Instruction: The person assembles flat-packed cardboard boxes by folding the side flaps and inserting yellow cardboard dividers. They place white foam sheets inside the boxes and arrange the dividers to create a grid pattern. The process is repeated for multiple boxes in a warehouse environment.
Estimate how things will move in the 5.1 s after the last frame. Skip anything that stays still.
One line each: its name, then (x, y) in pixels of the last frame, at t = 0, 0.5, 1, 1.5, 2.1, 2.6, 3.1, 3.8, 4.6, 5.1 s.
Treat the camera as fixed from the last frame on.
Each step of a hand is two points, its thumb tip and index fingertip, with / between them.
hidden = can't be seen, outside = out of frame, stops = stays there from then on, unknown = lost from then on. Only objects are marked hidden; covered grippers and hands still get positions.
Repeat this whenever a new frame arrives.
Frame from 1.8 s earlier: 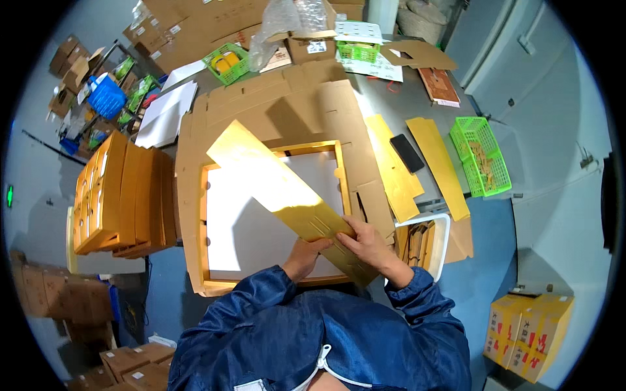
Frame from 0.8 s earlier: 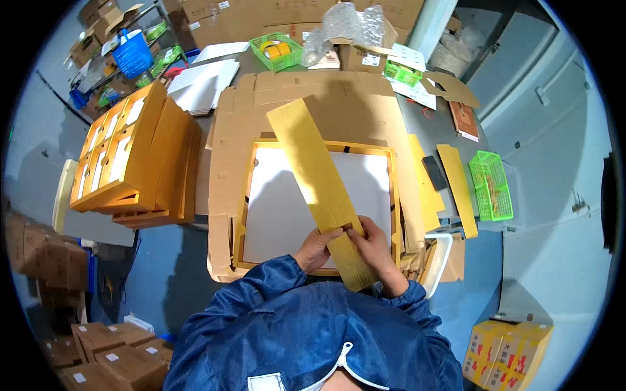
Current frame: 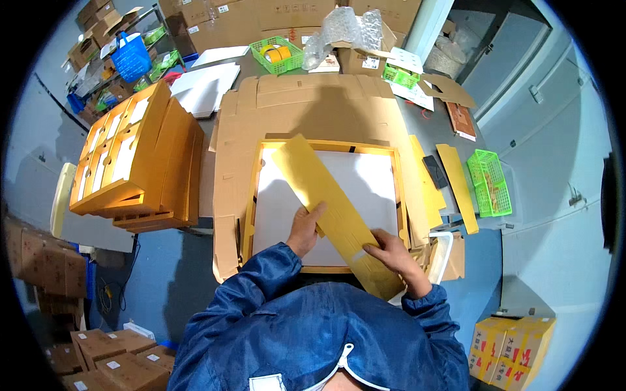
long yellow cardboard divider strip: (335, 213) (331, 217) (333, 224) (348, 220) (396, 208) (461, 206) (456, 195) (462, 196) stops
long yellow cardboard divider strip: (335, 213) (331, 217) (333, 224) (348, 220) (396, 208) (461, 206) (456, 195) stops
small cardboard scrap: hidden hidden (328, 247) (328, 247) (328, 247) (318, 245) (353, 222) hidden hidden hidden
left hand: (321, 203)/(328, 201) (325, 207)/(326, 199) (328, 208)/(330, 201) (346, 207)/(351, 200) (333, 214)/(338, 208) (316, 252)/(313, 241) (345, 230)/(341, 223) (348, 218)/(348, 209) (407, 212)/(411, 205) (393, 216)/(397, 214)
right hand: (366, 242)/(369, 228) (334, 203)/(334, 197) (337, 205)/(340, 193) (359, 203)/(359, 191) (412, 188)/(408, 181) (474, 183)/(479, 179) (449, 195)/(451, 189) (372, 233)/(368, 228) (392, 198)/(381, 200) (479, 195)/(483, 199)

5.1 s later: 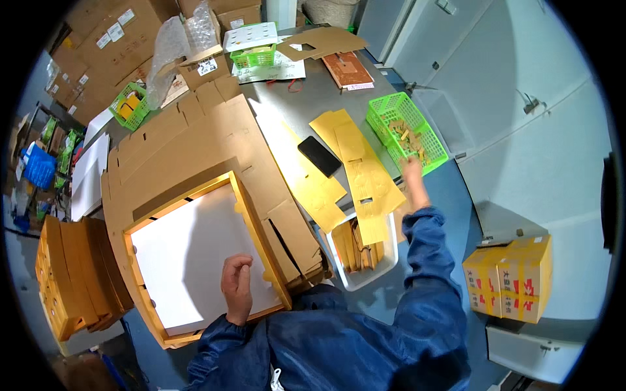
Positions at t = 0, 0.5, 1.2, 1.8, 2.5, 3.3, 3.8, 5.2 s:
long yellow cardboard divider strip: (361, 182) (361, 168) (223, 205) (187, 297) (180, 306) (163, 304) (159, 303) (173, 299)
left hand: (246, 266)/(251, 262) (249, 273)/(254, 269) (205, 263)/(213, 247) (190, 292)/(191, 277) (191, 299)/(188, 280) (121, 298)/(125, 289) (175, 301)/(176, 273) (167, 319)/(159, 304)
right hand: (397, 159)/(406, 159) (355, 192)/(372, 174) (314, 211)/(304, 176) (201, 298)/(180, 272) (199, 301)/(189, 283) (223, 306)/(207, 260) (211, 309)/(207, 281) (256, 241)/(248, 229)

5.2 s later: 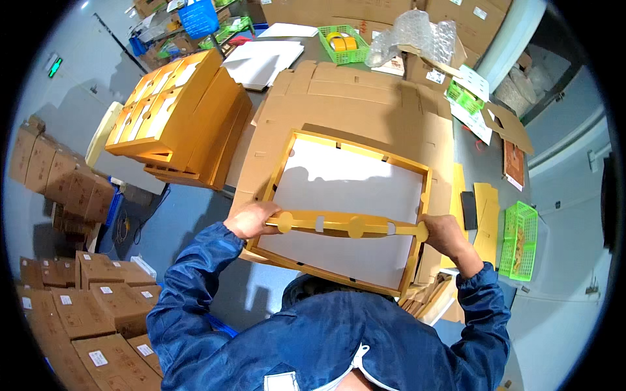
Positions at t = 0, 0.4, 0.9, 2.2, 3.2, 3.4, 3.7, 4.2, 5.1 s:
yellow cardboard box tray with white liner: (342, 213) (342, 213) (340, 203) (349, 207) (352, 207) (355, 195) (346, 186) (346, 187) (341, 189)
long yellow cardboard divider strip: (354, 226) (379, 219) (347, 205) (345, 209) (344, 209) (345, 203) (338, 189) (348, 186) (348, 186)
short yellow cardboard divider strip: (454, 210) (454, 210) (454, 210) (454, 210) (454, 210) (454, 210) (454, 210) (446, 225) (442, 223)
left hand: (280, 231)/(281, 212) (320, 230)/(319, 223) (280, 197)/(272, 183) (399, 236)/(402, 227) (397, 226)/(397, 224) (397, 209)/(397, 206) (394, 187)/(390, 179) (324, 258)/(324, 244) (357, 249)/(349, 240)
right hand: (421, 234)/(422, 222) (328, 235)/(327, 221) (304, 193)/(309, 194) (408, 253)/(419, 239) (405, 248)/(412, 245) (409, 227)/(414, 222) (403, 200)/(408, 194) (437, 254)/(456, 244) (436, 255)/(451, 247)

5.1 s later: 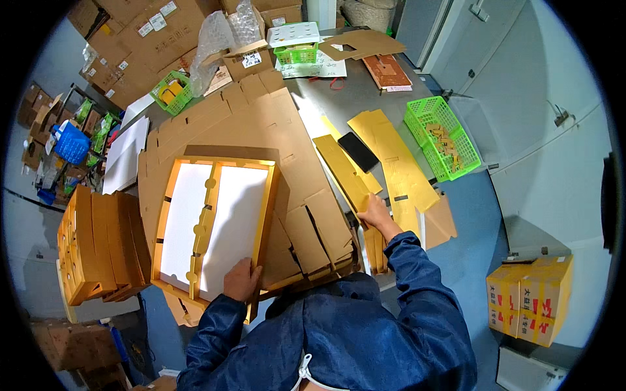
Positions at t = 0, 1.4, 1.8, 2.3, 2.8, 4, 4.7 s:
short yellow cardboard divider strip: (346, 180) (313, 214) (325, 199) (315, 208) (317, 208) (320, 191) (276, 218)
short yellow cardboard divider strip: (346, 180) (312, 215) (323, 200) (316, 209) (313, 204) stops
left hand: (260, 268)/(250, 264) (306, 228)/(311, 223) (289, 233)/(291, 228) (320, 247)/(312, 224) (226, 300)/(227, 286) (272, 304)/(265, 287) (239, 257)/(242, 243)
right hand: (358, 214)/(369, 195) (335, 228)/(336, 220) (335, 214)/(338, 206) (333, 230)/(332, 227) (403, 168)/(410, 155) (311, 200)/(320, 175) (287, 236)/(276, 200)

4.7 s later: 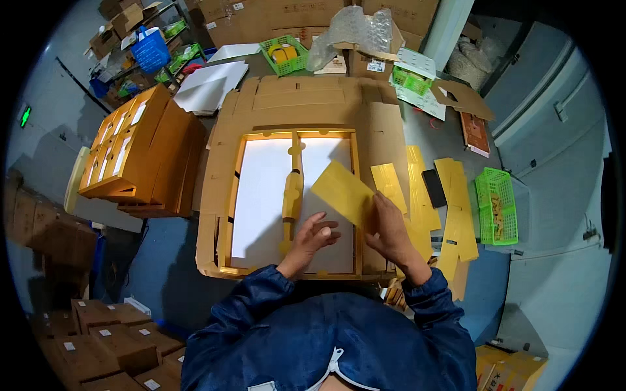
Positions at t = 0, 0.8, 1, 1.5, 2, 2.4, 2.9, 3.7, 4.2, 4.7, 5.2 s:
short yellow cardboard divider strip: (367, 210) (320, 237) (307, 224) (290, 220) (298, 224) (289, 249) (291, 249) (314, 217) (298, 173) (291, 171) (294, 169)
left hand: (326, 230)/(328, 218) (306, 229)/(309, 219) (273, 206)/(278, 202) (239, 198)/(247, 196) (232, 213)/(215, 193) (244, 256)/(236, 244) (248, 259)/(240, 245) (273, 222)/(270, 214) (250, 199)/(241, 194) (262, 188)/(254, 169) (292, 176)/(287, 171)
right hand: (369, 230)/(378, 195) (320, 254)/(326, 224) (329, 256)/(339, 215) (339, 251)/(348, 219) (352, 247)/(362, 242) (339, 263)/(352, 245) (340, 255)/(356, 248) (285, 218)/(289, 214) (262, 180)/(268, 177) (296, 171)/(302, 158) (307, 176)/(316, 172)

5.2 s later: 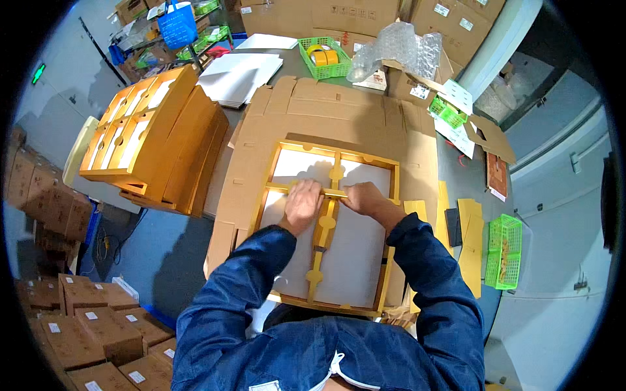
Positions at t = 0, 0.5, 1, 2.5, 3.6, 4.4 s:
long yellow cardboard divider strip: (326, 223) (322, 212) (337, 206) stops
short yellow cardboard divider strip: (332, 194) (329, 193) (335, 196) (334, 193) (345, 190) (345, 190)
short yellow cardboard divider strip: (416, 213) (416, 213) (416, 213) (416, 213) (408, 271) (385, 289)
left hand: (326, 199)/(322, 193) (329, 205)/(321, 206) (337, 203)/(329, 194) (369, 206)/(369, 203) (388, 265)/(391, 260) (378, 289)/(379, 283)
right hand: (340, 200)/(349, 197) (340, 201)/(348, 200) (352, 203)/(356, 189) (379, 234)/(390, 228) (388, 282)/(424, 251) (372, 306)/(377, 295)

